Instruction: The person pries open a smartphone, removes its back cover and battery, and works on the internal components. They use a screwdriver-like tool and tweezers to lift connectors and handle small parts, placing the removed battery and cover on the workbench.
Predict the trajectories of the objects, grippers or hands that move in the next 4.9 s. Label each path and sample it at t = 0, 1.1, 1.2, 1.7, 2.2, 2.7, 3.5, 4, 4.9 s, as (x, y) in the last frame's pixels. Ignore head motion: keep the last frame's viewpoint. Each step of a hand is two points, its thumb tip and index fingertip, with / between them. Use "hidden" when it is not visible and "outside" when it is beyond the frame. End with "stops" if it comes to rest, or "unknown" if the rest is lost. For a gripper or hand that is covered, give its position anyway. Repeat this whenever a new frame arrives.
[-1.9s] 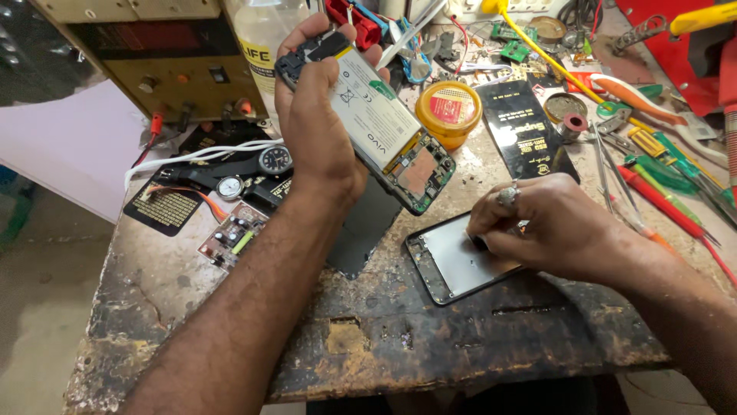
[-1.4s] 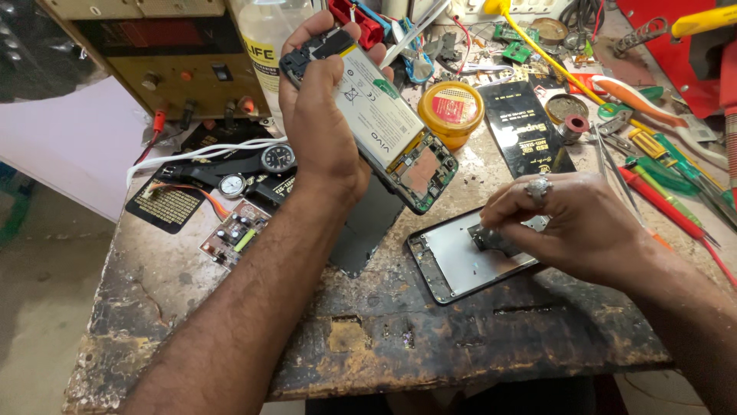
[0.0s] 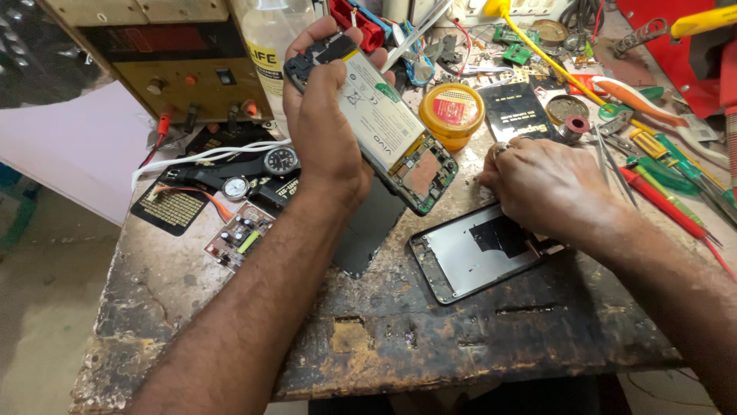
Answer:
opened smartphone body: (373, 122) (370, 123) (370, 122) (371, 124) (371, 123) (372, 125) (378, 127) (374, 128) (354, 119)
white Vivo battery: (374, 112) (372, 113) (372, 113) (373, 114) (373, 114) (374, 116) (382, 118) (377, 119) (358, 110)
black phone frame with silver plate: (484, 249) (484, 249) (484, 249) (484, 249) (484, 249) (484, 249) (484, 249) (484, 249) (469, 199)
left hand: (339, 68)/(330, 25) (337, 67)/(329, 24) (336, 68)/(327, 23) (337, 68)/(329, 25) (337, 70)/(327, 24) (340, 70)/(329, 28) (349, 75)/(338, 30) (345, 73)/(336, 29) (319, 62)/(307, 18)
right hand: (477, 174)/(496, 174) (481, 183)/(484, 169) (475, 181)/(474, 172) (492, 194)/(499, 189) (467, 188)/(475, 179) (468, 185)/(499, 190) (503, 187)/(504, 175) (510, 219)/(508, 208) (506, 176)/(514, 170)

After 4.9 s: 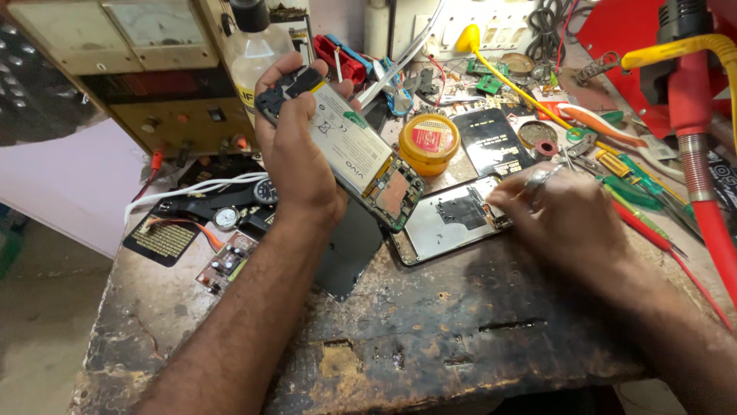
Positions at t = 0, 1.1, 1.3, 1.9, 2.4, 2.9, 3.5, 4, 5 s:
opened smartphone body: (342, 148) (339, 138) (329, 134) (333, 135) (335, 136) (414, 190) (521, 278) (512, 204) (494, 278)
white Vivo battery: (346, 139) (344, 133) (338, 128) (344, 131) (344, 134) (416, 182) (519, 290) (519, 221) (509, 276)
black phone frame with silver plate: (454, 220) (460, 223) (460, 223) (479, 230) (473, 199) (466, 193) stops
black screen protector sheet with gold print: (495, 143) (530, 96) (522, 98) (497, 105) stops
left hand: (306, 96)/(295, 58) (316, 96)/(300, 52) (305, 96)/(286, 48) (306, 97)/(290, 52) (311, 103)/(294, 56) (383, 142)/(372, 94) (523, 286)/(536, 256) (483, 201)/(496, 197) (447, 258)/(443, 259)
right hand: (491, 196)/(498, 190) (556, 95)/(567, 96) (517, 112)/(536, 95) (499, 261)/(506, 238) (489, 212)/(489, 201) (484, 240)/(456, 214) (586, 197)/(576, 180) (492, 275)/(543, 184) (534, 312)/(525, 243)

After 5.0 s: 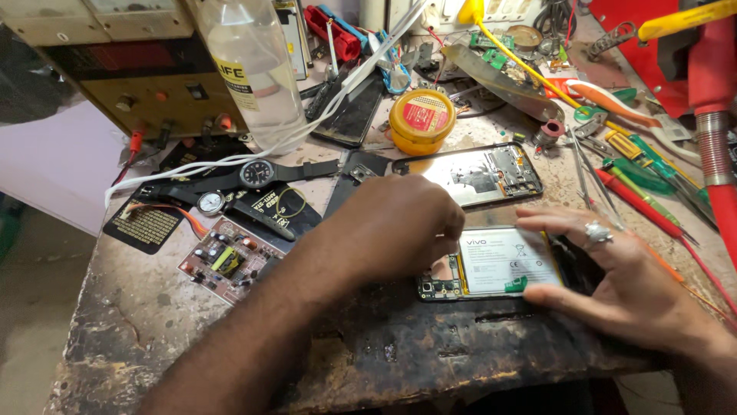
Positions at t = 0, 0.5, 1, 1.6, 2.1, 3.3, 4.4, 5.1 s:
left hand: (445, 243)/(441, 244) (440, 251)/(432, 256) (441, 258)/(439, 260) (434, 241)/(423, 242) (462, 304)/(450, 222) (454, 315)/(458, 185) (458, 317)/(459, 186) (457, 320)/(453, 227)
right hand: (532, 297)/(525, 228) (507, 311)/(509, 238) (503, 303)/(504, 236) (506, 303)/(506, 236) (512, 300)/(519, 264) (514, 298)/(506, 269) (517, 302)/(527, 291) (521, 288)/(527, 273)

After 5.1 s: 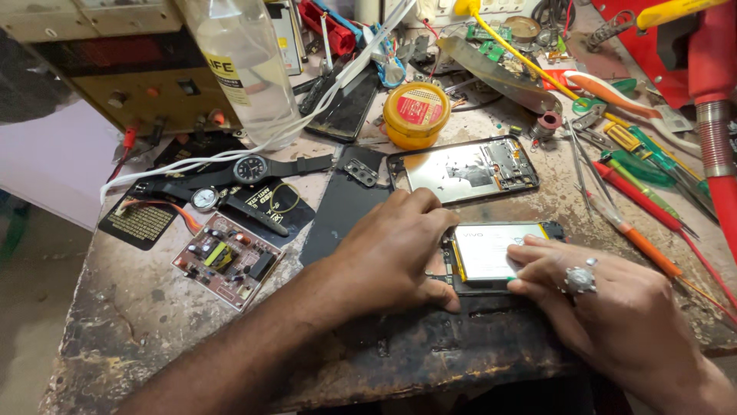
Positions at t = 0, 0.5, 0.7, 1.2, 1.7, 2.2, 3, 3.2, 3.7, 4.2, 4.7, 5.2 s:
opened smartphone body: (486, 258) (490, 256) (488, 256) (504, 278) stops
white Vivo battery: (502, 251) (615, 160) (615, 194) (488, 205) (481, 229) (497, 251) (501, 244) (498, 241) (499, 236) (502, 220) (511, 240) (481, 229)
left hand: (456, 316)/(452, 223) (453, 312)/(454, 215) (448, 313)/(451, 214) (479, 217)/(483, 192) (465, 200)/(470, 221) (484, 236)/(493, 234) (502, 275)/(500, 259) (500, 277)/(491, 250) (492, 271)/(502, 210) (501, 254)/(499, 241) (492, 242)/(503, 243) (484, 256)/(502, 179)
right hand: (520, 283)/(526, 268) (686, 154)/(694, 159) (672, 180)/(686, 189) (537, 219)/(532, 188) (525, 217)/(508, 191) (553, 203)/(536, 217) (538, 186)/(540, 197) (529, 187)/(534, 198) (520, 182)/(524, 190) (483, 199)/(588, 122) (484, 208)/(506, 181) (507, 170)/(531, 184)

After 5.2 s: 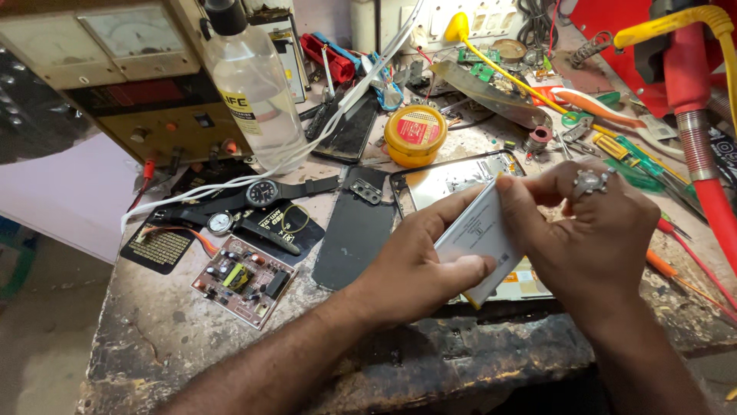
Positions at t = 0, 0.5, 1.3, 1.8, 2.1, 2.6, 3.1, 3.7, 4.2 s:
white Vivo battery: (484, 240) (483, 243) (476, 240) (481, 224) (477, 223) (472, 212) (452, 191) (447, 193) (463, 182)
left hand: (489, 266)/(501, 191) (488, 266)/(498, 195) (487, 276)/(497, 194) (470, 286)/(474, 184) (436, 214)/(484, 190) (438, 193)/(486, 191) (419, 190)/(444, 155) (416, 189)/(436, 150) (459, 204)/(450, 147)
right hand: (505, 182)/(529, 195) (498, 200)/(514, 200) (492, 199)/(511, 202) (459, 239)/(480, 235) (448, 253)/(468, 243) (441, 253)/(457, 245) (485, 216)/(502, 211) (456, 251)/(468, 245) (491, 239)/(518, 201)

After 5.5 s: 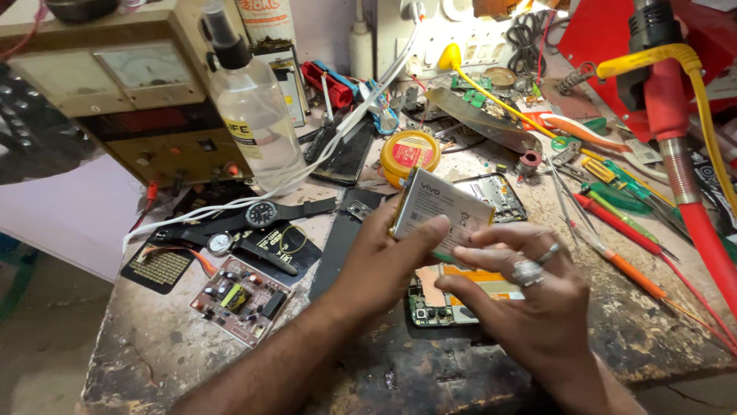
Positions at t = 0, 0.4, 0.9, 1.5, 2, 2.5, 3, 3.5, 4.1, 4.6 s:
opened smartphone body: (478, 290) (478, 290) (478, 290) (478, 290) (488, 290) (505, 269) (503, 231) (493, 209) (495, 218) (482, 236)
white Vivo battery: (443, 216) (456, 225) (345, 236) (339, 249) (334, 245) stops
left hand: (443, 219)/(451, 204) (445, 224)/(442, 192) (354, 211)/(348, 191) (340, 235)/(322, 208) (436, 348)/(431, 237) (450, 335)/(434, 174) (433, 238)/(439, 197) (454, 262)/(456, 209) (455, 269)/(475, 241) (427, 219)/(444, 197)
right hand: (454, 273)/(473, 245) (491, 245)/(483, 236) (546, 246)/(548, 227) (514, 342)/(540, 236) (525, 338)/(535, 217) (538, 322)/(593, 222) (521, 279)/(565, 212) (487, 248)/(504, 239) (488, 255)/(500, 250) (484, 270)/(475, 239)

